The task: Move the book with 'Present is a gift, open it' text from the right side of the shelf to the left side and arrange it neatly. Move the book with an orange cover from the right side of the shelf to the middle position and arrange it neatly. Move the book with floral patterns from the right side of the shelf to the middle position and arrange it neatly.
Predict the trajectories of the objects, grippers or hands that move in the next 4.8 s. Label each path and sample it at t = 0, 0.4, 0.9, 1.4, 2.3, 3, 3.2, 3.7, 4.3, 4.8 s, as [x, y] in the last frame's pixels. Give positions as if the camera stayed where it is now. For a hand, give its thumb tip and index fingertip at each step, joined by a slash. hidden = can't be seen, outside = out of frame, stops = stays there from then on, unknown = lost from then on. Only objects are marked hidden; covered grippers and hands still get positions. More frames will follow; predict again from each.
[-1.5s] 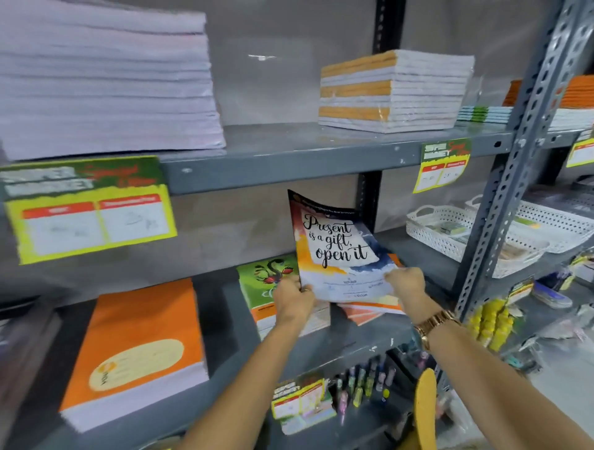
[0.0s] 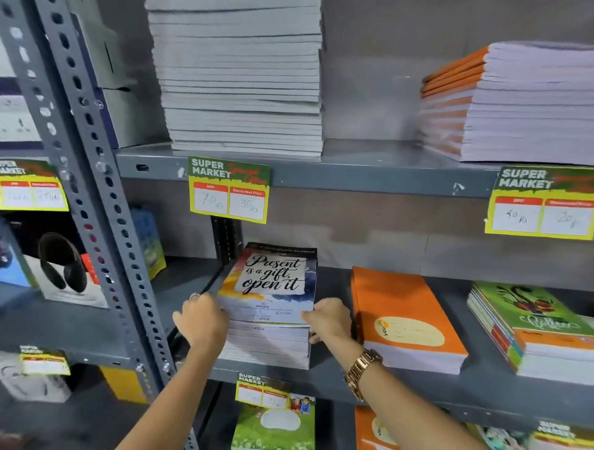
'Present is a gift, open it' book: [269, 283] [250, 281] stops
orange notebook: outside outside outside outside outside [454, 284] [412, 290] [395, 306] stops
left hand: [210, 313]/[214, 313] [311, 290]/[311, 280] [507, 306]/[503, 296] outside outside [430, 303]/[431, 305] [385, 313]/[386, 316] [406, 314]/[400, 303] [593, 336]/[587, 318] outside
right hand: [305, 312]/[311, 314] [403, 296]/[396, 287] outside outside outside [517, 311]/[519, 319] [465, 311]/[471, 315] [478, 316]/[485, 306] outside outside

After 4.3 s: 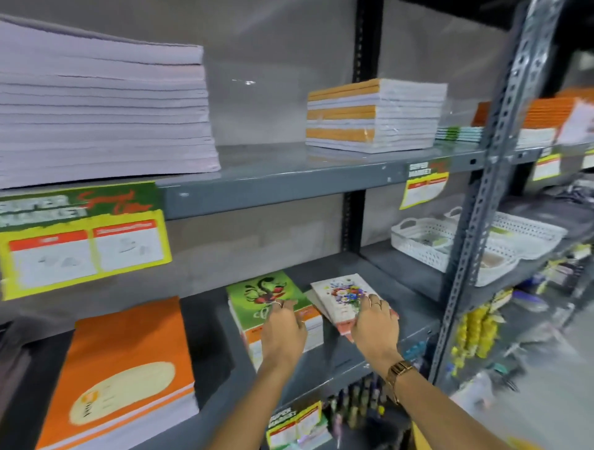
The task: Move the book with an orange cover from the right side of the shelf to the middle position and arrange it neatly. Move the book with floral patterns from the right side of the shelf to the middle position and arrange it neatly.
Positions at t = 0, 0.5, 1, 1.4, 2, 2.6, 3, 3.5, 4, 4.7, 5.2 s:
floral cover notebook: [348, 298] [354, 296] [357, 296] [365, 280] [268, 305] [269, 308] [269, 308] [269, 308] [269, 308] [269, 308] hidden
floral cover notebook: [316, 301] [316, 301] [316, 301] [316, 301] [316, 301] [316, 301] [348, 307] [355, 285] [293, 278] [272, 295] [273, 297]
left hand: [291, 314]/[290, 297] [351, 363]/[341, 339] [367, 346]/[344, 343] [350, 389]/[330, 349] [268, 417]/[261, 374] [285, 405]/[279, 364] [322, 387]/[319, 351] [334, 382]/[326, 346] [309, 401]/[307, 361] [235, 345]/[239, 342] [250, 309]/[249, 300]
right hand: [357, 317]/[364, 294] [374, 311]/[393, 314] [382, 309]/[391, 313] [406, 274]/[404, 281] [319, 306]/[320, 309] [342, 298]/[352, 304] [352, 331]/[392, 307] [389, 273]/[391, 275] [328, 279]/[329, 274] [300, 296]/[308, 300] [310, 272]/[300, 290]

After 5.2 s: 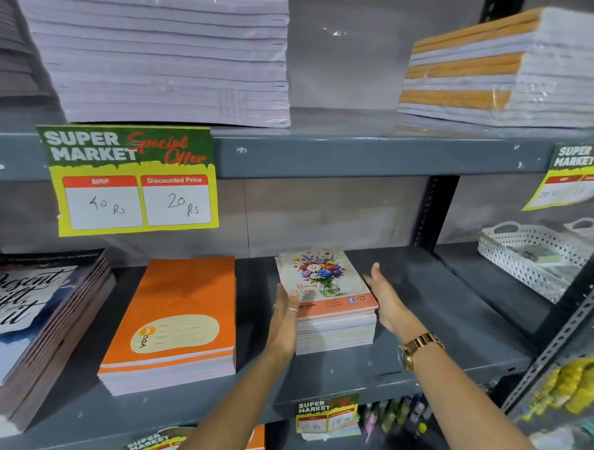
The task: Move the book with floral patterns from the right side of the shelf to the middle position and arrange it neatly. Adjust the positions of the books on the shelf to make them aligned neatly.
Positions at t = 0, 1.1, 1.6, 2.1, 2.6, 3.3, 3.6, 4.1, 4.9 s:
left hand: [299, 289]/[299, 279] [299, 298]/[286, 280] [298, 298]/[290, 280] [299, 299]/[293, 281] [310, 312]/[294, 282] [311, 314]/[305, 312] [280, 311]/[272, 291] [163, 351]/[157, 351] [154, 362]/[153, 322]
right hand: [371, 263]/[356, 279] [357, 284]/[351, 272] [358, 284]/[349, 274] [358, 286]/[350, 275] [347, 300]/[343, 288] [350, 304]/[345, 297] [338, 305]/[336, 289] [197, 356]/[213, 339] [186, 356]/[190, 317]

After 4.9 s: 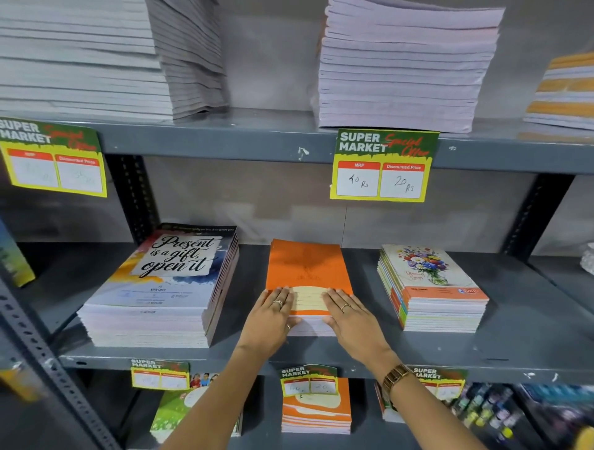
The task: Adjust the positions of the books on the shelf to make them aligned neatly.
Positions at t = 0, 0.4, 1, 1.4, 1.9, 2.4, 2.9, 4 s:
left hand: [299, 313]/[293, 283] [307, 316]/[295, 284] [179, 333]/[169, 273] [141, 331]/[136, 275] [124, 319]/[146, 277] [121, 315]/[142, 284] stops
right hand: [324, 312]/[322, 284] [320, 314]/[323, 284] [212, 327]/[226, 276] [151, 316]/[182, 268] [153, 312]/[178, 275] [139, 308]/[175, 280] [156, 311]/[173, 281] [157, 310]/[178, 277]

